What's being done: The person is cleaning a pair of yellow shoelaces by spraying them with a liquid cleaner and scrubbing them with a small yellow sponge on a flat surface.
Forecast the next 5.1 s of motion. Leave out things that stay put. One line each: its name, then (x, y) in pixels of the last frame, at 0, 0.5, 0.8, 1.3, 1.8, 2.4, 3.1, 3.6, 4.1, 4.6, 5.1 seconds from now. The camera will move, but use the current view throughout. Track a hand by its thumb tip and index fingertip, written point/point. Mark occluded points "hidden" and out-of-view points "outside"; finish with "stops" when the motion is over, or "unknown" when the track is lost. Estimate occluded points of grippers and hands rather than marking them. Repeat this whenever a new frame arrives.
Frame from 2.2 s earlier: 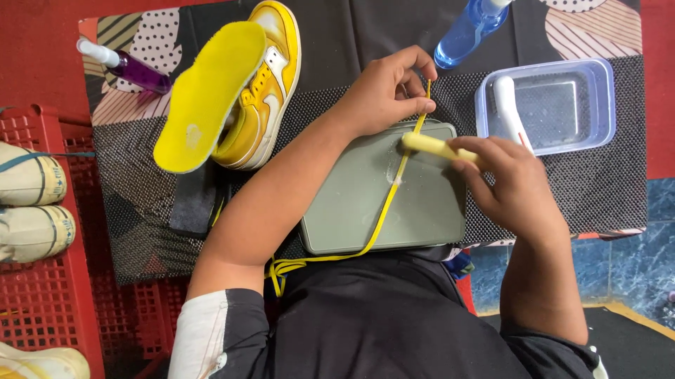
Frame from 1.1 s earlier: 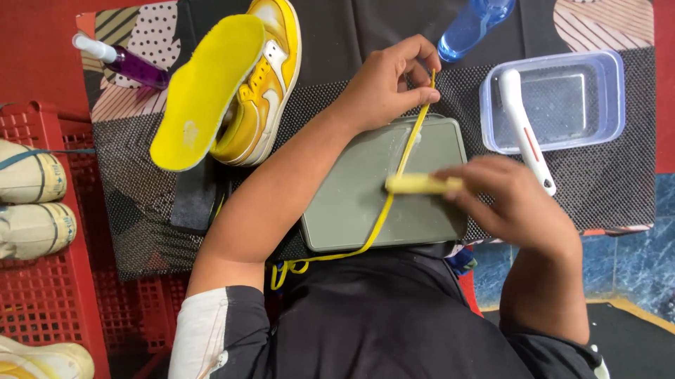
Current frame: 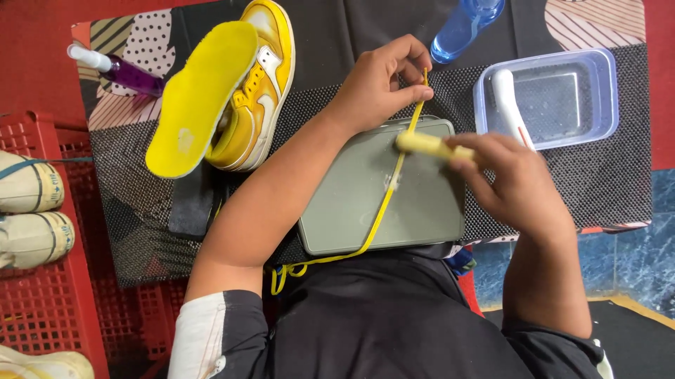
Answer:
small yellow scrub brush: (437, 147) (435, 151) (436, 150) (429, 163) (431, 153) (424, 184) (435, 155) (438, 147) (436, 143) (438, 150) (442, 139)
left hand: (432, 94)/(424, 75) (426, 86)/(404, 79) (423, 113)/(412, 120) (422, 109)/(416, 109) (425, 102)/(418, 101) (427, 93)/(420, 95) (428, 108)/(421, 109) (432, 107)/(429, 103) (431, 97)/(427, 92) stops
right hand: (458, 164)/(450, 142) (453, 164)/(448, 146) (453, 165)/(446, 145) (449, 178)/(440, 156) (449, 170)/(442, 148) (446, 195)/(430, 178) (456, 174)/(445, 154) (460, 164)/(453, 145) (455, 161)/(450, 142) (459, 169)/(453, 148) (464, 158)/(457, 138)

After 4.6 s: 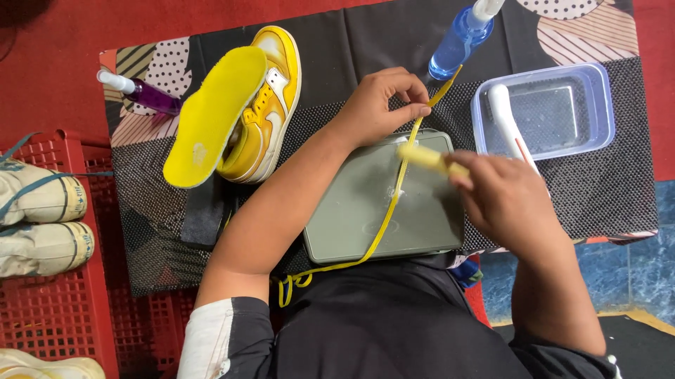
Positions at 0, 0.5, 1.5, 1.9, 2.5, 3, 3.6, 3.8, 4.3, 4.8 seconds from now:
small yellow scrub brush: (435, 161) (439, 151) (419, 190) (429, 163) (428, 175) stops
left hand: (429, 111)/(426, 107) (431, 109)/(426, 107) (424, 96)/(420, 98) (426, 96)/(421, 98) (426, 98)/(421, 98) (429, 97)/(423, 97) (420, 109)/(396, 133) (422, 114)/(401, 138) (420, 140)/(413, 138) (424, 130)/(418, 128)
right hand: (455, 178)/(449, 159) (460, 168)/(453, 149) (439, 199)/(426, 183) (450, 176)/(441, 159) (451, 188)/(443, 169) (446, 187)/(438, 170) (449, 187)/(441, 168) (449, 187)/(441, 168) (448, 188)/(439, 169) (455, 192)/(445, 172)

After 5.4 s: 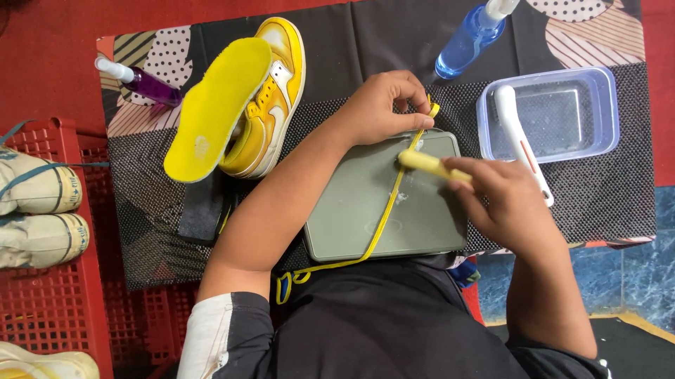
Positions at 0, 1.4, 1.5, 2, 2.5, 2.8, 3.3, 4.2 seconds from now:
small yellow scrub brush: (436, 166) (437, 163) (428, 180) (423, 202) (421, 203) (423, 195) (436, 170) (441, 162)
right hand: (453, 184)/(447, 164) (450, 183)/(447, 161) (443, 202)/(440, 178) (442, 213)/(431, 201) (441, 212)/(429, 197) (441, 208)/(431, 189) (457, 187)/(449, 166) (459, 181)/(453, 159)

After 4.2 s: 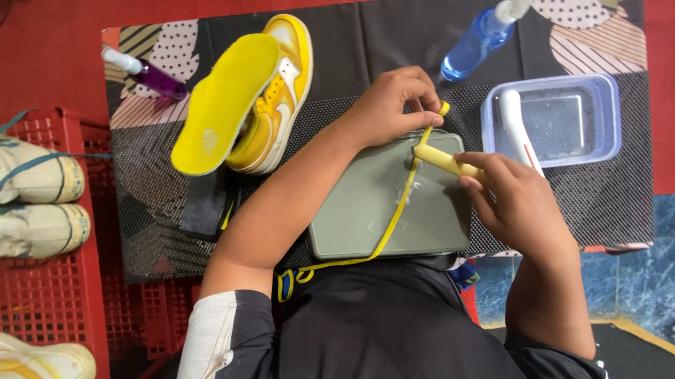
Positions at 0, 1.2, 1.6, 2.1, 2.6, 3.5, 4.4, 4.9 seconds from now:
small yellow scrub brush: (447, 162) (426, 195) (426, 195) (440, 165) (431, 175) (427, 200) (432, 190) (433, 179)
right hand: (464, 181)/(459, 160) (447, 209)/(433, 189) (448, 205)/(432, 187) (459, 182)/(450, 161) (449, 192)/(439, 169) (449, 211)/(433, 195) (452, 203)/(437, 184) (456, 195)/(443, 173)

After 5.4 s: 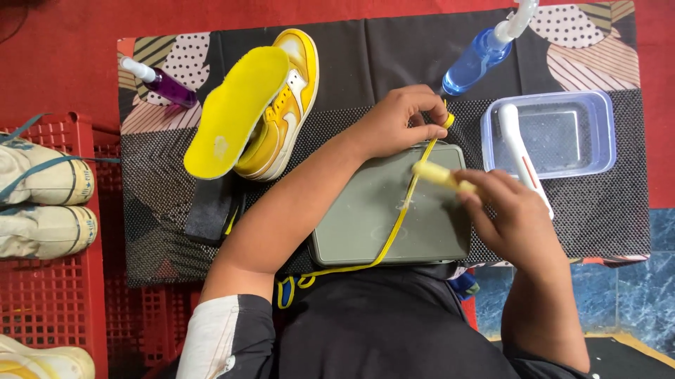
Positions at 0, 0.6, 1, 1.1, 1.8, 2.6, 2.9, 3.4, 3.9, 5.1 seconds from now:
small yellow scrub brush: (446, 178) (432, 201) (434, 203) (434, 203) (427, 208) (423, 210) (426, 204) (430, 194) (435, 187) (426, 212)
left hand: (445, 132)/(440, 128) (444, 135)/(439, 138) (435, 145)/(425, 149) (430, 154)/(430, 148) (431, 151)/(426, 148) (430, 150)/(425, 148) stops
right hand: (465, 196)/(456, 176) (448, 216)/(438, 197) (448, 218)/(439, 197) (449, 219)/(440, 198) (446, 223)/(431, 202) (442, 223)/(427, 204) (444, 218)/(431, 200) (451, 209)/(439, 188) (452, 204)/(444, 182) (447, 222)/(431, 206)

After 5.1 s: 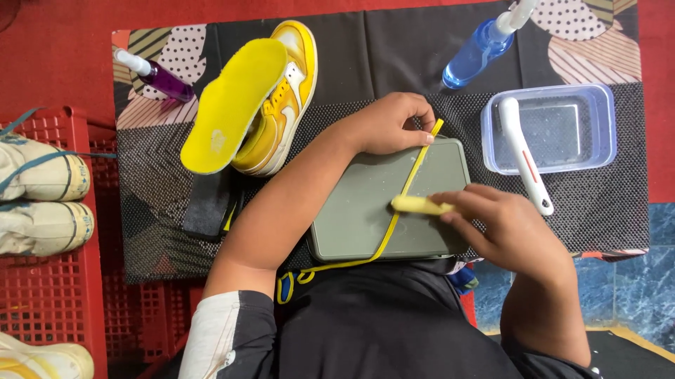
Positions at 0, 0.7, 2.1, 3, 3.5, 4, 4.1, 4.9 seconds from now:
small yellow scrub brush: (426, 206) (426, 203) (435, 187) (435, 177) (427, 203) (435, 181) (435, 180) (431, 200)
left hand: (431, 139)/(425, 138) (438, 130)/(431, 128) (438, 125)/(431, 125) (439, 124)/(431, 124) (439, 125)/(430, 124) (438, 126)/(431, 125) (437, 126)/(426, 125) (431, 141)/(424, 137)
right hand: (448, 216)/(432, 200) (448, 216)/(432, 196) (461, 203)/(445, 179) (453, 194)/(444, 173) (452, 214)/(434, 197) (454, 198)/(444, 176) (453, 196)/(444, 176) (453, 213)/(439, 194)

